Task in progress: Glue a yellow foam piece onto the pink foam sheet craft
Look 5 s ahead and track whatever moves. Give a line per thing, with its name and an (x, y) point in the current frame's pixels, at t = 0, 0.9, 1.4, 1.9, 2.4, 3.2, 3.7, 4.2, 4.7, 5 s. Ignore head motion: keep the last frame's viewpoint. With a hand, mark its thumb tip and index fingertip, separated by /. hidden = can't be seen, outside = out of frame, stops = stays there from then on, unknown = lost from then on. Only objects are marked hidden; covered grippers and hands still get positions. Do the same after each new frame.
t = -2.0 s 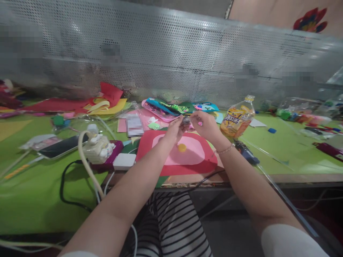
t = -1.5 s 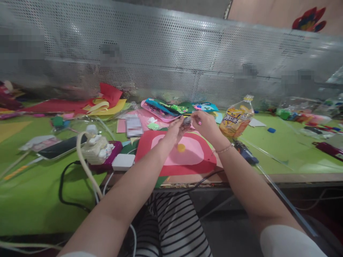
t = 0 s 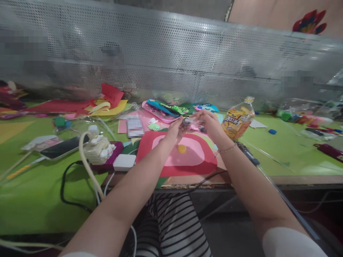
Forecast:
left hand: (183, 116)/(185, 120) (187, 120)/(186, 119) (190, 120)/(189, 120) (190, 121)/(188, 122) (190, 120)/(187, 123) (190, 121)/(187, 123) (188, 121)/(188, 122) (186, 120)/(185, 122) (180, 120)/(179, 122) (176, 119)/(175, 123)
right hand: (200, 120)/(197, 120) (193, 119)/(197, 121) (192, 121)/(197, 122) (192, 121)/(196, 123) (191, 122)/(195, 124) (191, 121)/(195, 124) (192, 121)/(194, 124) (195, 125)/(194, 123) stops

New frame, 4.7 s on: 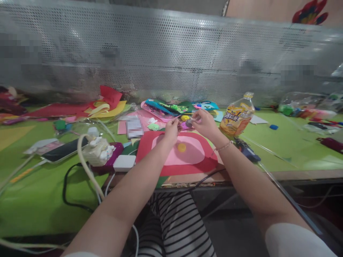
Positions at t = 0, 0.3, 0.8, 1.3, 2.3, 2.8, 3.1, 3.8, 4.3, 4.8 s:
dark gray clay lump: (189, 124) (190, 123) (191, 122) (192, 122) (183, 122) (181, 121) (184, 122) stops
left hand: (179, 119)/(178, 121) (174, 118)/(174, 122) (171, 119)/(170, 121) (165, 115)/(170, 118) (181, 115)/(184, 120) (178, 116)/(181, 119) (181, 117)/(183, 118) (183, 116)/(183, 119) stops

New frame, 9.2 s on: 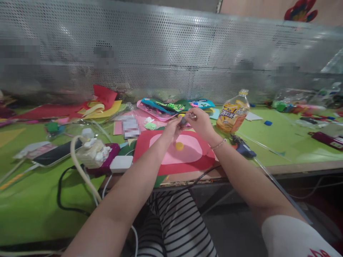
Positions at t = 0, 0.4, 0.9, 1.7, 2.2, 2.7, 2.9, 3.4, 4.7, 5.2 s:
dark gray clay lump: (183, 122) (180, 121) (182, 122) (180, 122) (183, 121) (181, 119) (182, 121) (185, 120) (167, 123) (167, 123)
clear plastic wrapper: (185, 119) (184, 117) (184, 118) (190, 114) (186, 118) (192, 113) (192, 114) (193, 113) stops
left hand: (182, 115)/(182, 118) (178, 115)/(178, 116) (180, 116)/(180, 118) (177, 116)/(179, 117) (182, 116)/(182, 118) (180, 118)/(179, 115) (182, 119)/(181, 116) (184, 119)/(184, 116) (165, 119)/(165, 119) (165, 119)/(165, 119)
right hand: (189, 118)/(187, 117) (190, 116)/(189, 115) (188, 119)/(187, 118) (195, 112)/(196, 110) (188, 120)/(187, 119) (195, 114)/(195, 112) (193, 115)/(192, 113) (190, 116)/(192, 114) (193, 110)/(199, 110) (191, 113)/(199, 112)

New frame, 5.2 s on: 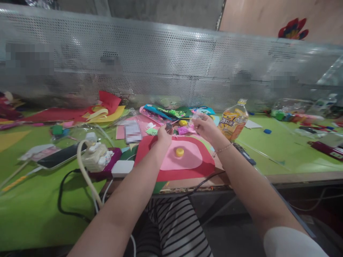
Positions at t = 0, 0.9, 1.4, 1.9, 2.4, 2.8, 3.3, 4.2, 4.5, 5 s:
dark gray clay lump: (169, 128) (173, 131) (176, 135) stops
clear plastic wrapper: (195, 119) (196, 116) (196, 120) (194, 122) (189, 124) (186, 126) (181, 124) (178, 125) stops
left hand: (166, 125)/(167, 125) (172, 127)/(173, 126) (177, 131)/(177, 133) (172, 131)/(172, 128) (184, 122)/(184, 127) (187, 129)/(185, 128) (181, 128)/(180, 127) (179, 128)/(178, 127) (180, 127)/(179, 127) (182, 127)/(180, 126)
right hand: (192, 120)/(200, 119) (193, 119)/(197, 118) (191, 123)/(195, 123) (192, 125)/(196, 124) (188, 127)/(193, 128) (190, 121)/(194, 120) (185, 128)/(183, 125) (190, 122)/(190, 123) (186, 126)/(184, 122) (185, 126)/(185, 128)

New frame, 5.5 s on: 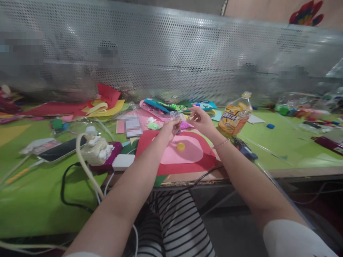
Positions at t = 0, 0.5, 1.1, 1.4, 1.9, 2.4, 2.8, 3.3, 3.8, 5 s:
right hand: (187, 121)/(187, 112) (188, 120)/(188, 122) (187, 122)/(190, 116) (187, 122)/(190, 120) (189, 121)/(189, 122) (189, 121)/(188, 121) (185, 122)/(189, 120) (189, 121)/(190, 122) (192, 114)/(194, 117) (194, 114)/(197, 121)

